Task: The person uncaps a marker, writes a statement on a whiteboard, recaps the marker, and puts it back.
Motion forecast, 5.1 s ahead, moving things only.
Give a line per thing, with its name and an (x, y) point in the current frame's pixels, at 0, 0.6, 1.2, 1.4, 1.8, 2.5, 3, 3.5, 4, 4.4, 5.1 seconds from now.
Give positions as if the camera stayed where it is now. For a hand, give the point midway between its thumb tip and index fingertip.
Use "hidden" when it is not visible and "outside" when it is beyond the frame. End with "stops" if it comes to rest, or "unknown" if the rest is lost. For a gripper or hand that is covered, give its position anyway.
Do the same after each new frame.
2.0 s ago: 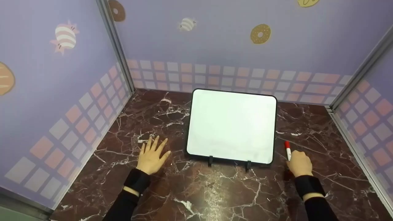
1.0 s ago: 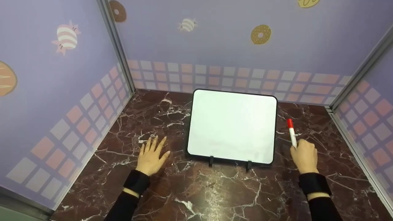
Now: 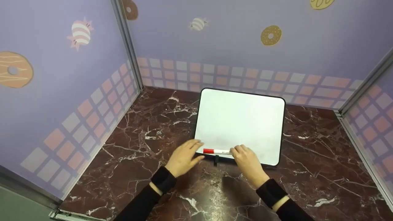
white marker with red end: (227, 152) (228, 153) (238, 147) (238, 147) (239, 148) (235, 149) (232, 152) (232, 145) (235, 144) (233, 142) (225, 120)
red marker cap: (209, 151) (210, 154) (180, 135) (176, 137) (176, 141) (174, 147) (174, 147) (174, 147) (174, 147) (174, 147) hidden
left hand: (201, 147) (210, 153) (179, 133) (175, 136) (173, 141) (213, 139) (225, 153) (224, 148) (226, 148) (224, 143) (194, 119)
right hand: (232, 150) (233, 149) (243, 146) (244, 146) (245, 147) (240, 145) (234, 146) (234, 136) (228, 139) (228, 138) (217, 115)

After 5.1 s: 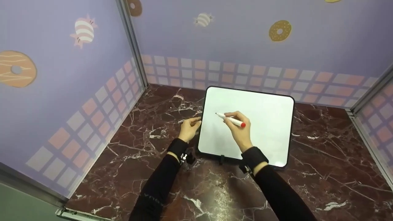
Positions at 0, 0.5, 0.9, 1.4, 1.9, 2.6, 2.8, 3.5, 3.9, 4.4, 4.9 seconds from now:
white marker with red end: (232, 120) (223, 112) (223, 115) (224, 122) (228, 120) (228, 119) (227, 125) (234, 125) (230, 124) (235, 127) (238, 118)
right hand: (223, 114) (216, 108) (215, 111) (216, 118) (220, 116) (220, 114) (219, 121) (226, 120) (222, 119) (226, 123) (230, 113)

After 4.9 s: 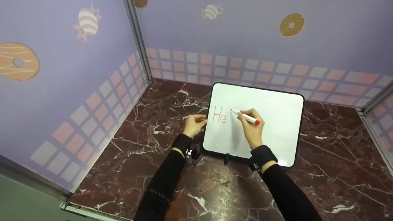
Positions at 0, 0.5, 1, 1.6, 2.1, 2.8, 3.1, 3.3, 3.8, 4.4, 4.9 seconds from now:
white marker with red end: (245, 117) (243, 122) (249, 122) (250, 120) (253, 127) (258, 128) (255, 127) (255, 125) (270, 129) (269, 129) (271, 126)
right hand: (237, 111) (235, 117) (241, 116) (242, 114) (246, 122) (251, 123) (248, 122) (249, 120) (263, 123) (262, 124) (265, 121)

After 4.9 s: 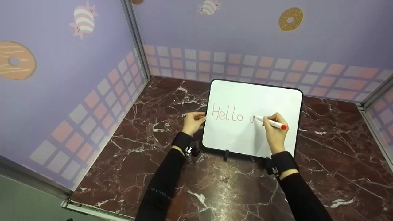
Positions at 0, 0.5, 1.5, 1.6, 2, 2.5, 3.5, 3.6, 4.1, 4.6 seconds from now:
white marker with red end: (270, 122) (276, 125) (281, 126) (281, 128) (278, 123) (284, 125) (287, 125) (289, 125) (291, 120) (291, 130)
right hand: (263, 117) (268, 120) (274, 121) (274, 123) (271, 119) (277, 120) (281, 119) (282, 119) (284, 114) (284, 124)

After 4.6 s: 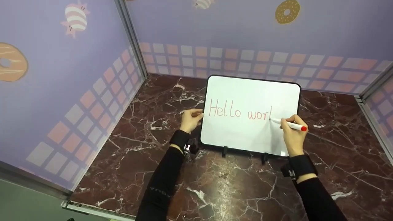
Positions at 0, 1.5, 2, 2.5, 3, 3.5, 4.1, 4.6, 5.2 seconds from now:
white marker with red end: (289, 124) (298, 118) (299, 120) (300, 127) (306, 119) (305, 124) (305, 126) (307, 124) (302, 123)
left hand: (201, 110) (201, 110) (202, 110) (202, 110) (202, 110) (202, 110) (201, 110) (200, 109) (178, 129)
right hand: (282, 119) (291, 112) (292, 114) (293, 122) (298, 112) (298, 118) (298, 120) (301, 117) (295, 116)

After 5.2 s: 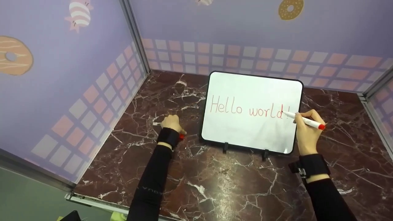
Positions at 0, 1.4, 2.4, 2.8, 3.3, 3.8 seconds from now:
white marker with red end: (303, 120) (271, 121) (266, 124) (259, 115) (257, 118) (264, 115)
red marker cap: (182, 136) (233, 115) (242, 121) (237, 115) (240, 118) (244, 113)
left hand: (180, 125) (232, 113) (243, 121) (238, 115) (239, 116) (238, 106)
right hand: (296, 113) (261, 115) (252, 118) (263, 108) (251, 113) (260, 112)

